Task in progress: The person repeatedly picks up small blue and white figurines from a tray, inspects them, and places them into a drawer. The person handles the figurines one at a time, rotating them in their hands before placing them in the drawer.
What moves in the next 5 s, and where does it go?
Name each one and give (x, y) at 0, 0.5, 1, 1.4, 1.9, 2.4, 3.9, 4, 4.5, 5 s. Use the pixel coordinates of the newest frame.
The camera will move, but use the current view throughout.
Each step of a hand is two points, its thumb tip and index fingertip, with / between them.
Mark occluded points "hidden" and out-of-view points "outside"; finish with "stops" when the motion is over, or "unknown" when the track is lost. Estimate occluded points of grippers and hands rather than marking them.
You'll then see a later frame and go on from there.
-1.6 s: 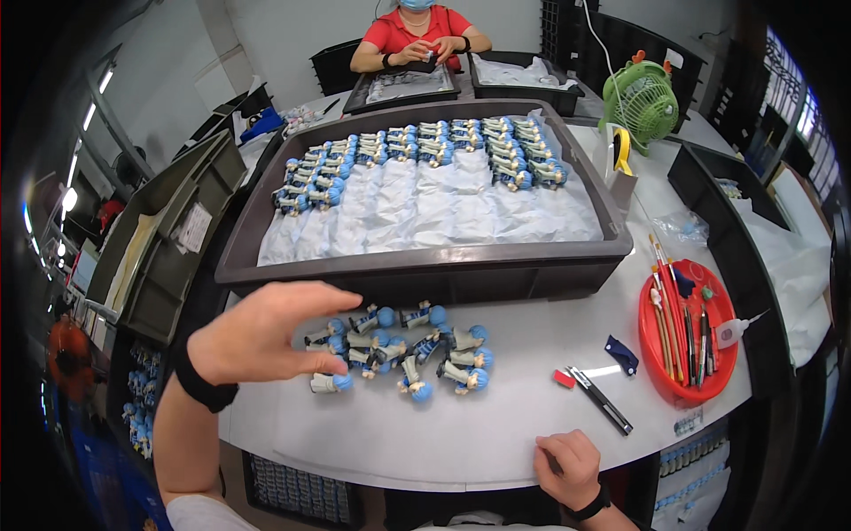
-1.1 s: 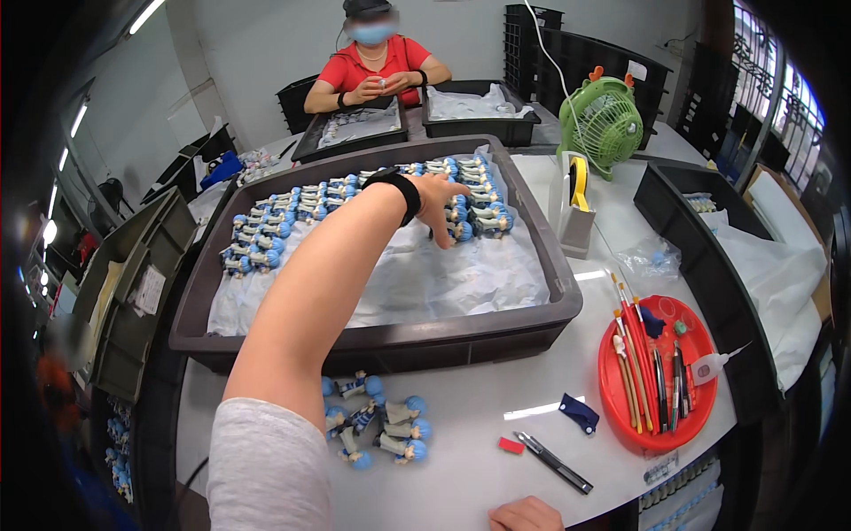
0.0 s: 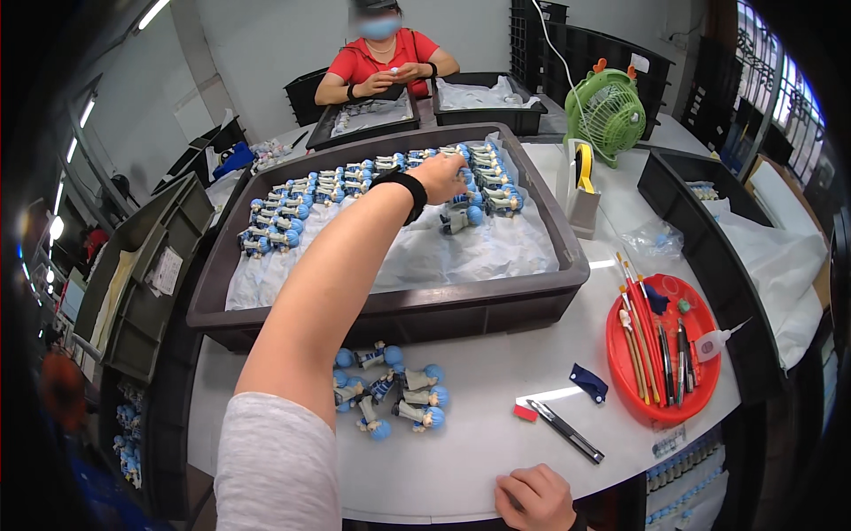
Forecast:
bunch of blue-haired figurines: (461, 202) (471, 205) (454, 192) (345, 463) (335, 447) stops
bunch of blue-haired figurines: (499, 189) (499, 189) (499, 189) (499, 189) (499, 189) (502, 194) (420, 486) (430, 464) hidden hidden
left hand: (461, 194)/(464, 170) (460, 234)/(482, 187) (442, 226)/(477, 177) (331, 479)/(368, 458) (379, 418)/(398, 372) (501, 223)/(501, 169) (402, 502)/(427, 454) (408, 474)/(423, 425) (418, 484)/(438, 470) (431, 513)/(443, 497)
right hand: (509, 489)/(510, 483) (508, 490)/(511, 483) (508, 486)/(507, 481) (510, 485)/(509, 478) (508, 486)/(509, 479) (506, 496)/(510, 485) (511, 479)/(511, 475) (512, 478)/(512, 474) (521, 488)/(526, 464) (513, 423)/(514, 416)

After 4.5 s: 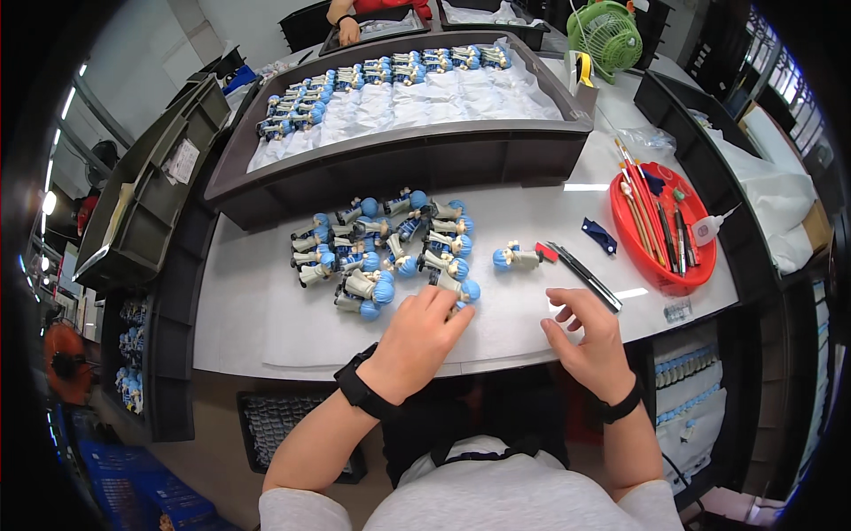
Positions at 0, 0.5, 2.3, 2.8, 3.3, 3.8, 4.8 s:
blue-haired figurine: (516, 258) (515, 258) (509, 344) (523, 367) (688, 468) (631, 496) hidden
left hand: (447, 326)/(467, 307) (468, 343)/(478, 326) (484, 332)/(496, 318) (507, 377)/(521, 355) (493, 316)/(497, 301) (498, 321)/(498, 307) (482, 335)/(494, 313)
right hand: (551, 324)/(555, 293) (535, 264)/(536, 255) (504, 381)/(553, 333) (531, 382)/(536, 352) (680, 474)/(689, 469) (625, 506)/(632, 501) (655, 411)/(658, 402)

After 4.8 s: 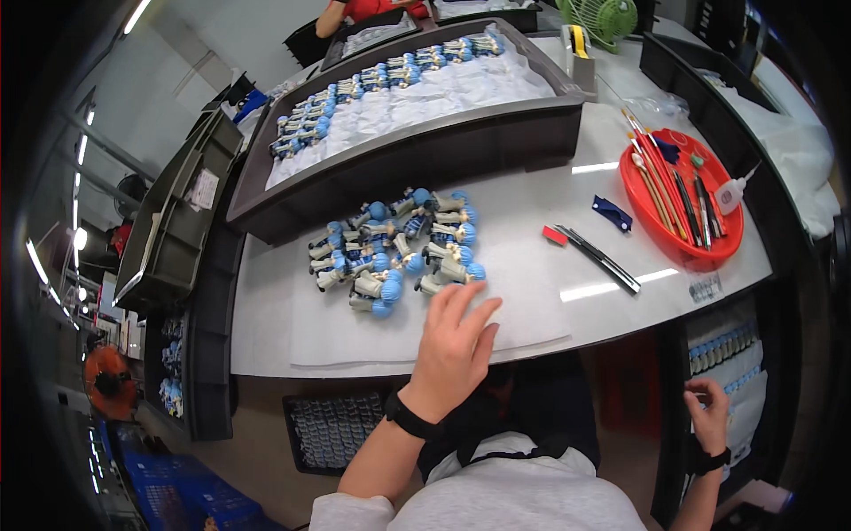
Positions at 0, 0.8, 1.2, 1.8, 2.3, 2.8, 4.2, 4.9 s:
blue-haired figurine: (432, 285) (463, 315) (475, 313) (475, 311) (467, 311) (469, 320) (464, 321) (712, 467)
left hand: (487, 327)/(495, 304) (445, 308)/(457, 285) (454, 306)/(464, 284) (452, 314)/(457, 288) (449, 306)/(459, 286) (449, 316)/(451, 290) (455, 332)/(448, 296) (407, 309)/(413, 288)
right hand: (688, 398)/(691, 388) (481, 334)/(476, 296) (493, 323)/(487, 295) (482, 344)/(491, 295) (484, 354)/(492, 294) (509, 306)/(489, 297) (481, 331)/(474, 308) (705, 474)/(715, 463)

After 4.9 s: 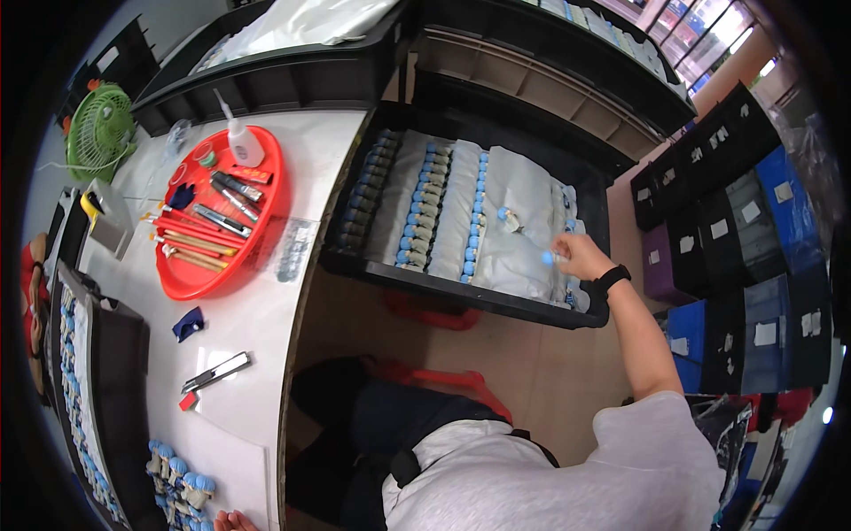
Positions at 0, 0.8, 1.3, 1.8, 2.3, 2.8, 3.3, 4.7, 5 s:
blue-haired figurine: (556, 259) (558, 292) hidden hidden hidden hidden hidden hidden hidden
blue-haired figurine: outside outside outside outside (230, 514) (236, 510) (230, 505) (244, 505) (320, 306)
left hand: outside/(217, 517) (235, 527)/(220, 514) (262, 512)/(247, 504) outside/(210, 526) (222, 522)/(209, 502) (228, 514)/(214, 493) (236, 514)/(215, 498) (257, 508)/(232, 501) (237, 525)/(225, 511)
right hand: (560, 267)/(555, 251) (565, 298)/(560, 289) (492, 228)/(487, 222) (269, 498)/(259, 496) (246, 499)/(222, 486) (253, 502)/(224, 487) (259, 504)/(217, 477) (254, 500)/(231, 489) (339, 320)/(319, 290)

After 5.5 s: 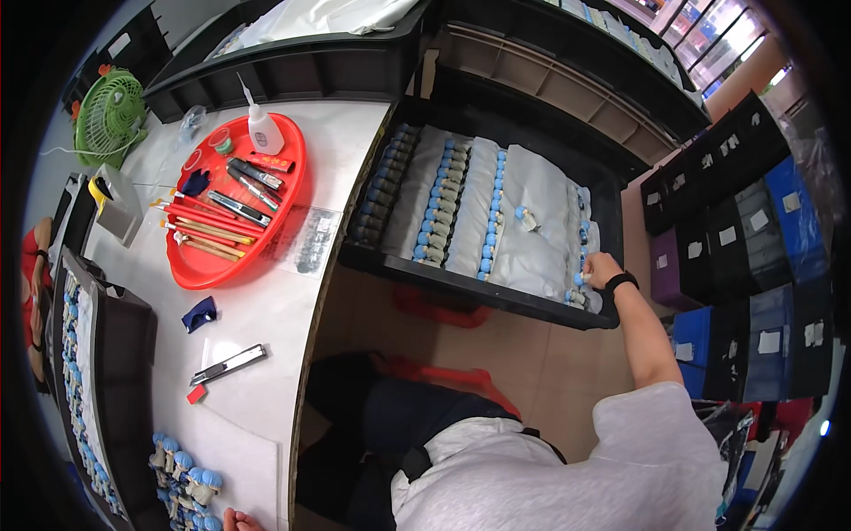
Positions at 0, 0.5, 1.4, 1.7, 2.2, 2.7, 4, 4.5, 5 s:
blue-haired figurine: hidden hidden hidden (253, 502) (251, 486) (247, 485) (252, 482) (256, 493) (247, 481)
left hand: (237, 525)/(228, 512) (249, 522)/(237, 512) outside/(228, 529) outside/(218, 517) (236, 511)/(220, 491) (241, 515)/(222, 496) (246, 509)/(230, 487) (257, 518)/(232, 510) (255, 519)/(234, 509)
right hand: (588, 277)/(588, 271) (576, 273)/(580, 270) (264, 502)/(252, 501) (269, 516)/(235, 501) (254, 500)/(237, 487) (268, 507)/(220, 478) (261, 520)/(229, 485) (252, 515)/(238, 504) (256, 471)/(239, 475)

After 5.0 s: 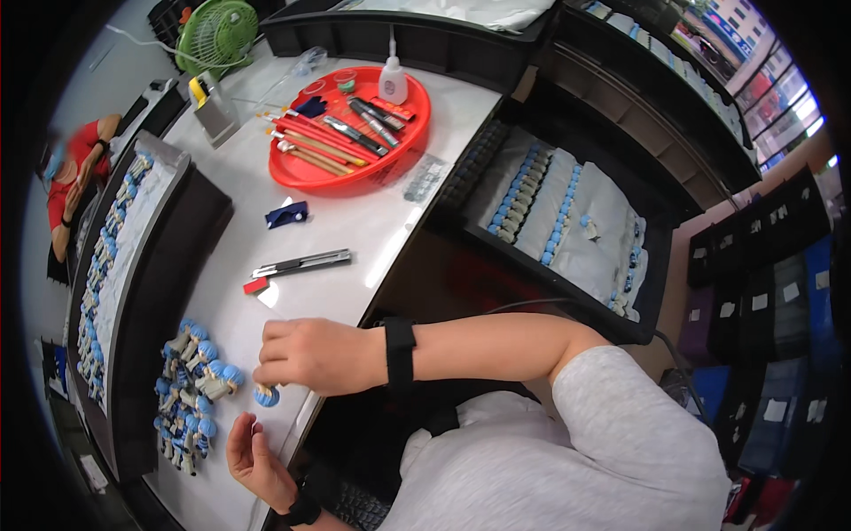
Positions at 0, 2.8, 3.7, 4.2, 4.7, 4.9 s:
blue-haired figurine: (221, 384) (209, 388) (235, 428) (243, 424) stops
left hand: (257, 436)/(239, 420) (254, 376)/(247, 369) (248, 422)/(224, 396) (243, 419)/(232, 397) (251, 421)/(239, 401) (250, 423)/(237, 404)
right hand: (290, 375)/(272, 373) (268, 378)/(259, 371) (276, 417)/(246, 384) (276, 411)/(250, 388) (287, 412)/(249, 385) (283, 415)/(246, 383)

